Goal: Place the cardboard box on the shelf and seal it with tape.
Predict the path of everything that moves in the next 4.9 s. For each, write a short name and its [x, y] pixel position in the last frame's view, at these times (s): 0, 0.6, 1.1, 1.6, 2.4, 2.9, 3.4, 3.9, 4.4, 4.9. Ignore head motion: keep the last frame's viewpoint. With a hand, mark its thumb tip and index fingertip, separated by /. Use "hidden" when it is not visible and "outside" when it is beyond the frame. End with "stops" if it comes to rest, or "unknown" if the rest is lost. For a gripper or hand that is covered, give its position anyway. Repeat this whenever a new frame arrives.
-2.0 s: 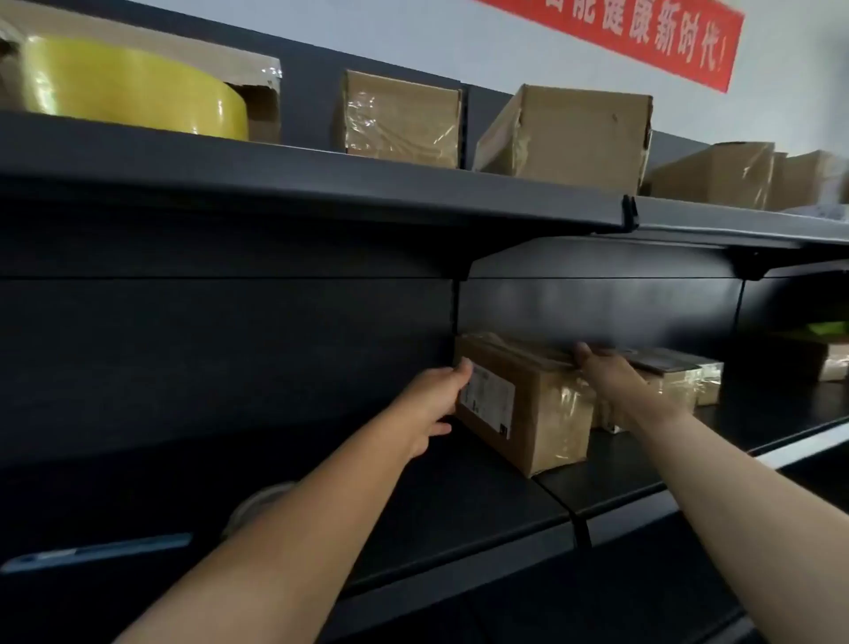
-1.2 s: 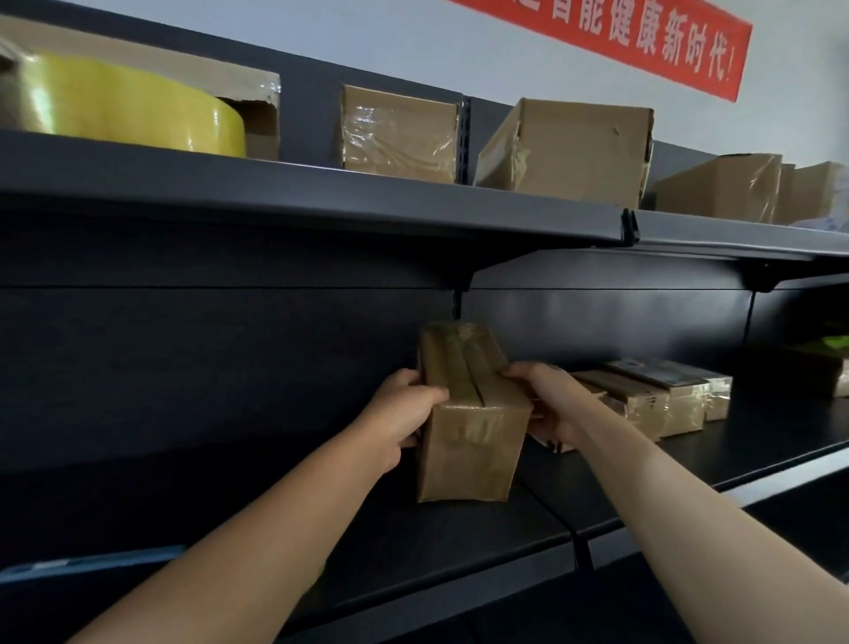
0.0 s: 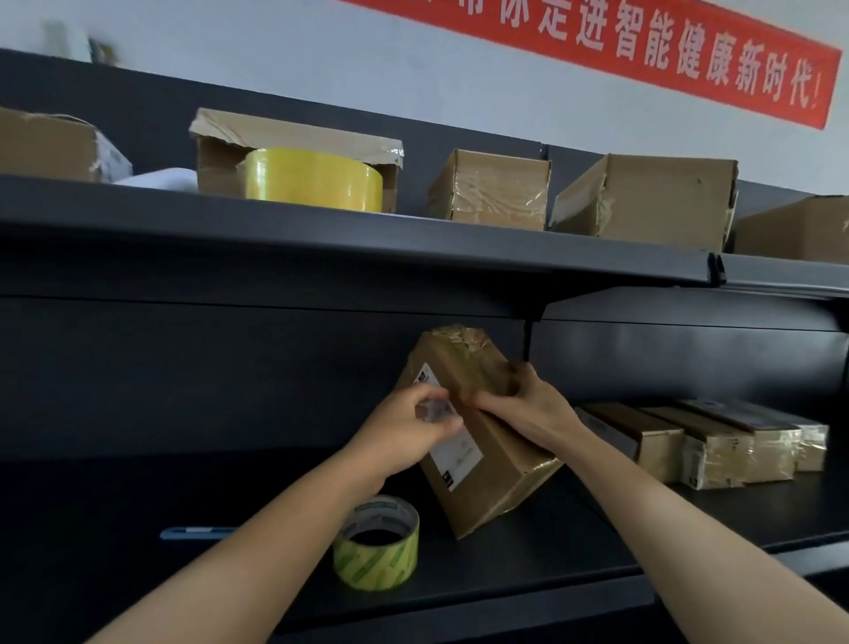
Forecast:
cardboard box with white shipping label: [475, 432] [473, 431] [472, 452] [468, 450] stops
tape roll with green print: [375, 543] [375, 543] [375, 543] [375, 543] [335, 548] [305, 448] [367, 322] [500, 340] [596, 338] [566, 349]
left hand: [463, 414]/[453, 388] [395, 370]/[392, 377] [412, 370]/[418, 364] [392, 382]/[396, 372] [312, 540]/[338, 523] [268, 416]/[285, 430] [308, 303]/[321, 313] [387, 296]/[389, 306] [397, 318]/[401, 328] [388, 348]/[390, 349]
right hand: [460, 390]/[505, 365] [504, 424]/[490, 355] [514, 348]/[485, 380] [523, 330]/[513, 337] [324, 547]/[315, 523] [303, 437]/[307, 435] [368, 313]/[339, 258] [544, 319]/[502, 277] [591, 306]/[584, 291] [553, 326]/[545, 318]

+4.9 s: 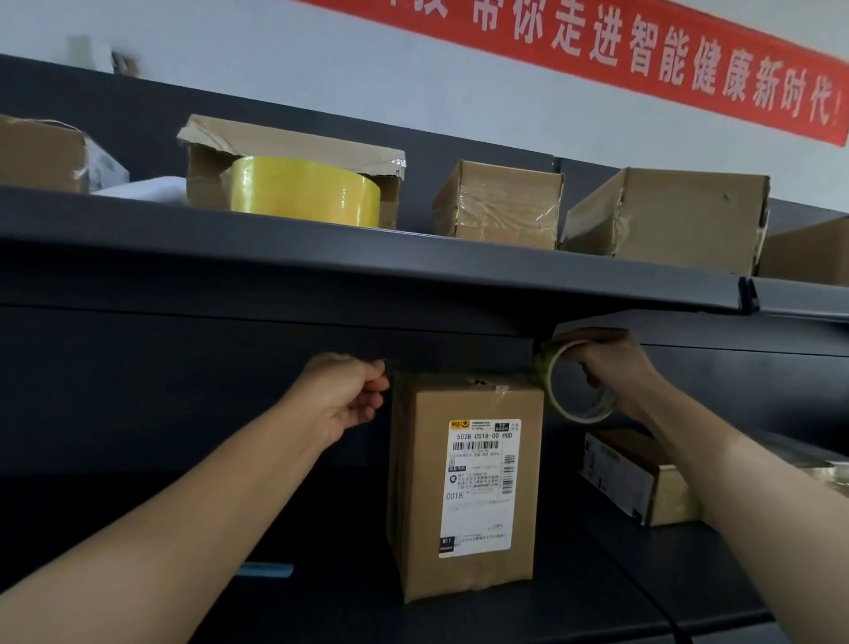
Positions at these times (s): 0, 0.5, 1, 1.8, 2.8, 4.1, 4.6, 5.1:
tape roll with green print: [578, 378] [581, 384] [579, 403] [568, 406] [570, 425] [553, 451] stops
left hand: [385, 370]/[386, 372] [390, 376]/[392, 380] [400, 403]/[402, 404] [428, 361]/[426, 344] [457, 406]/[453, 367] [454, 416]/[440, 371] [449, 416]/[443, 366] [444, 414]/[442, 371]
right hand: [564, 350]/[555, 342] [561, 353]/[556, 341] [566, 375]/[551, 359] [545, 374]/[540, 365] [558, 397]/[540, 382] [463, 419]/[471, 379] [468, 403]/[499, 360] [462, 408]/[477, 319]

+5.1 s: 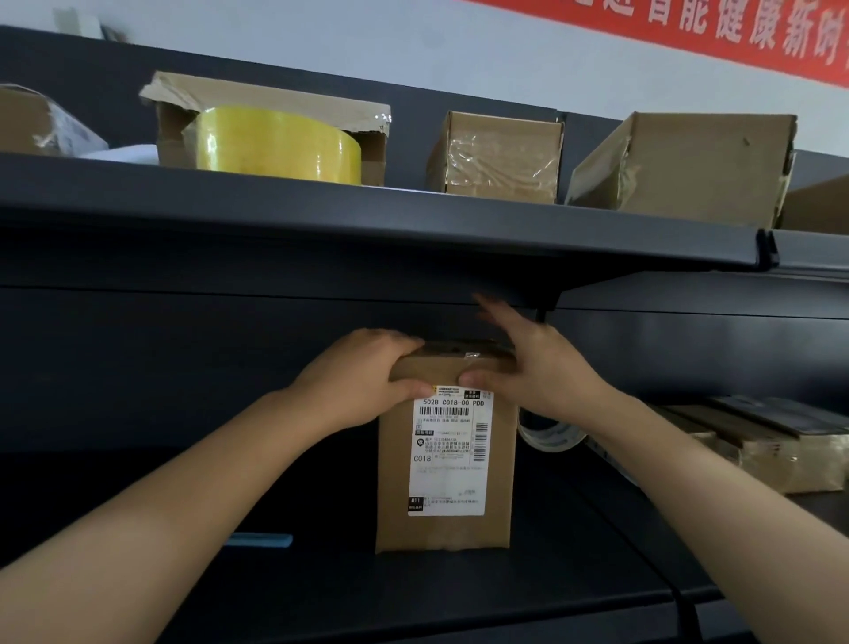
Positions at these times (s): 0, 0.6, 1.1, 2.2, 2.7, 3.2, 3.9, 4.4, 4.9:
cardboard box with white shipping label: [446, 449] [433, 447] [428, 449] [413, 505] [409, 508] [409, 506] [412, 494] [412, 493] [424, 493]
tape roll with green print: [552, 420] [546, 414] [540, 412] [358, 386] [329, 368] [335, 369] [442, 385] [499, 358] [566, 415]
left hand: [438, 385]/[436, 342] [425, 387]/[425, 341] [507, 395]/[488, 321] [337, 489]/[349, 394] [313, 464]/[339, 400] [304, 470]/[327, 427] [322, 470]/[355, 410] [315, 479]/[352, 415] [333, 476]/[363, 417]
right hand: [457, 379]/[472, 287] [497, 398]/[525, 318] [504, 408]/[511, 334] [333, 357]/[326, 337] [303, 349]/[285, 324] [309, 349]/[292, 328] [418, 353]/[388, 348] [524, 342]/[488, 321] [559, 391]/[532, 383]

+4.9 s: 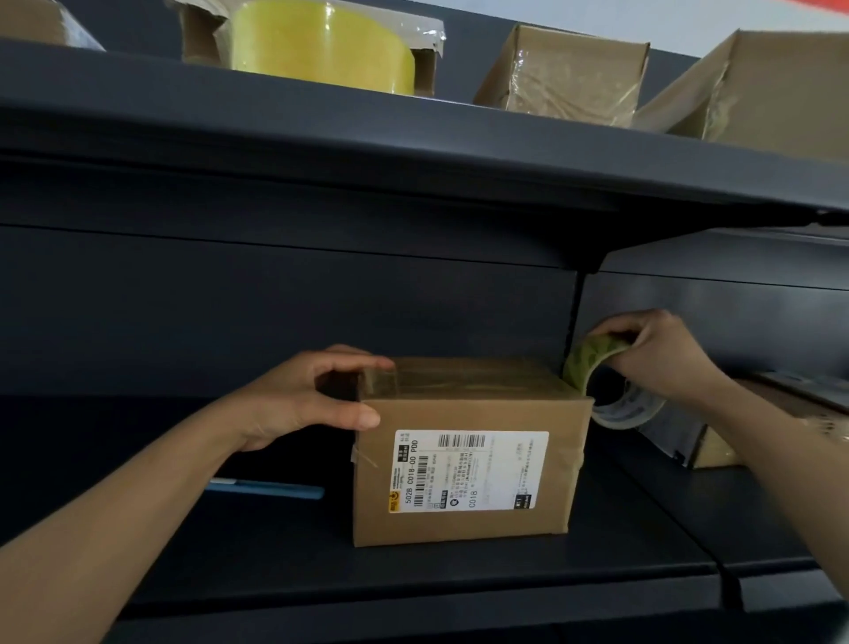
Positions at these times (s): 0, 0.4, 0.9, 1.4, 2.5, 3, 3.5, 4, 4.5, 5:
cardboard box with white shipping label: [468, 454] [470, 455] [473, 454] [461, 445] [430, 437] [454, 416] [433, 426] [399, 433] stops
tape roll with green print: [614, 382] [632, 406] [626, 432] [619, 434] [586, 433] [604, 333] [468, 246] [512, 273] [562, 321] [562, 369]
left hand: [377, 433]/[401, 374] [378, 432]/[402, 372] [382, 434]/[405, 366] [403, 402]/[419, 352] [529, 434]/[493, 347] [544, 374]/[534, 272] [426, 350]/[425, 271] [362, 383]/[369, 285] [353, 384]/[361, 290] [353, 388]/[358, 290]
right hand: [607, 356]/[579, 347] [596, 375]/[582, 370] [585, 398]/[571, 398] [567, 405]/[537, 364] [538, 404]/[517, 369] [575, 307]/[565, 255] [467, 219]/[469, 210] [501, 234]/[471, 208] [539, 279]/[510, 263] [544, 325]/[510, 317]

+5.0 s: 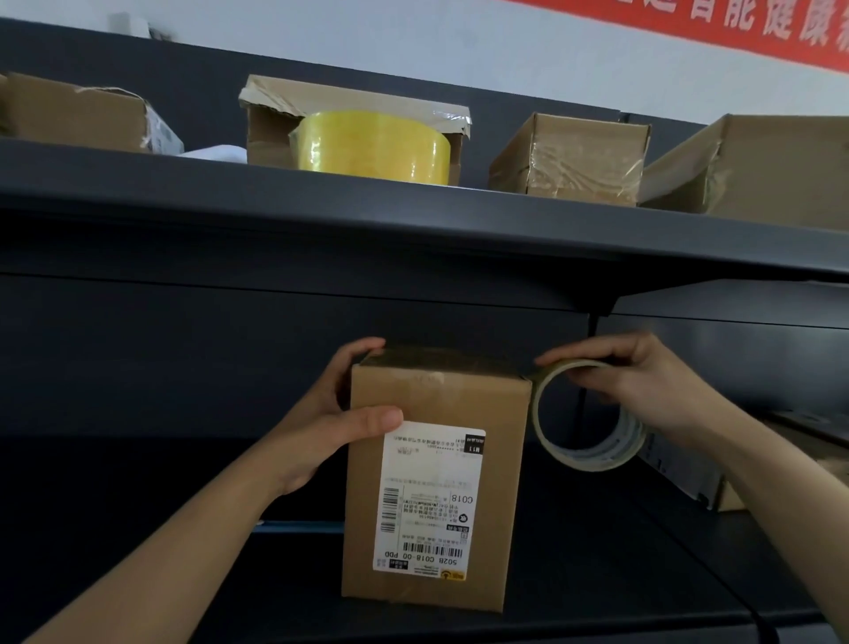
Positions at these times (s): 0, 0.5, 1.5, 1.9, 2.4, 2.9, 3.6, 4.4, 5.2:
cardboard box with white shipping label: [435, 481] [435, 479] [421, 476] [523, 460] [478, 509] [473, 517] [446, 507] [449, 504] [428, 492]
tape roll with green print: [588, 414] [578, 422] [563, 430] [572, 313] [451, 384] [541, 397] [639, 468] [617, 488] [586, 490]
left hand: [403, 436]/[396, 340] [433, 410]/[459, 347] [531, 426]/[516, 345] [523, 349]/[515, 289] [410, 455]/[408, 394] [400, 472]/[402, 400] [374, 472]/[377, 397] [429, 463]/[449, 409] [565, 487]/[524, 412]
right hand: [567, 371]/[537, 365] [549, 378]/[516, 382] [543, 386]/[503, 372] [578, 305]/[582, 274] [449, 357]/[422, 330] [540, 357]/[490, 343] [628, 426]/[594, 410] [600, 448]/[553, 431] [564, 449]/[529, 433]

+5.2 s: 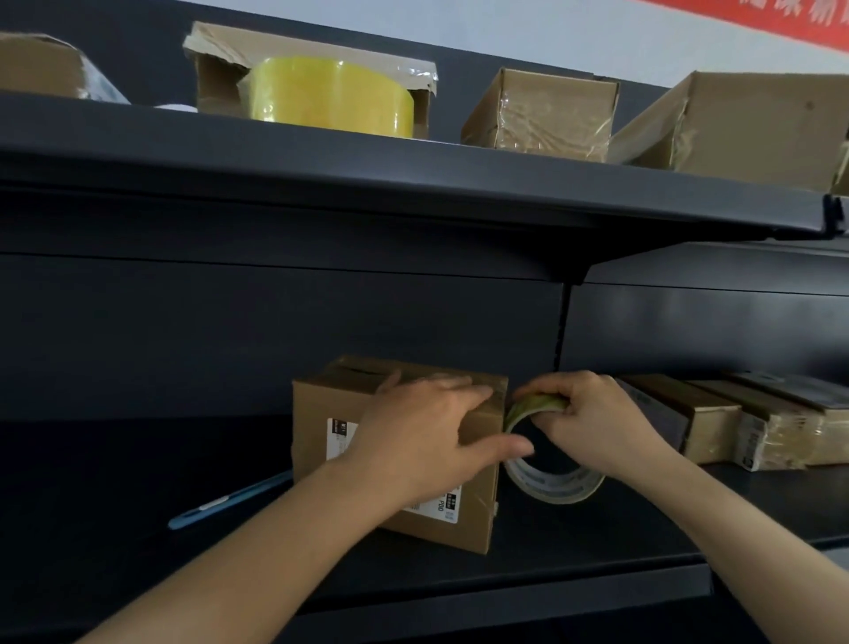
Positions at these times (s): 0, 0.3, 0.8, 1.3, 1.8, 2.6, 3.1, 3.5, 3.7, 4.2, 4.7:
cardboard box with white shipping label: [398, 454] [392, 449] [389, 436] [389, 439] [383, 425] [376, 429] stops
tape roll with green print: [554, 449] [497, 473] [404, 529] [397, 547] [364, 521] [361, 518] [361, 518] [361, 518] [363, 519] [363, 518] [347, 522]
blue utility knife: [231, 499] [231, 499] [231, 499] hidden hidden [233, 501] [312, 364] [402, 402] [411, 426] [422, 440] [434, 444]
left hand: [531, 444]/[495, 377] [445, 422]/[453, 389] [368, 421]/[402, 394] [408, 430]/[396, 397] [379, 433]/[386, 385] [260, 494]/[220, 494] [315, 365]/[308, 355] [302, 429]/[327, 407] [339, 498]/[360, 458] [331, 472]/[356, 453] [323, 473]/[350, 455]
right hand: [534, 411]/[500, 397] [499, 439]/[492, 415] [376, 486]/[398, 455] [360, 494]/[378, 470] [359, 468]/[352, 453] [343, 375]/[324, 381] [341, 345]/[317, 323] [404, 395]/[422, 414] [406, 423]/[444, 436] [411, 430]/[457, 451] [424, 434]/[466, 450]

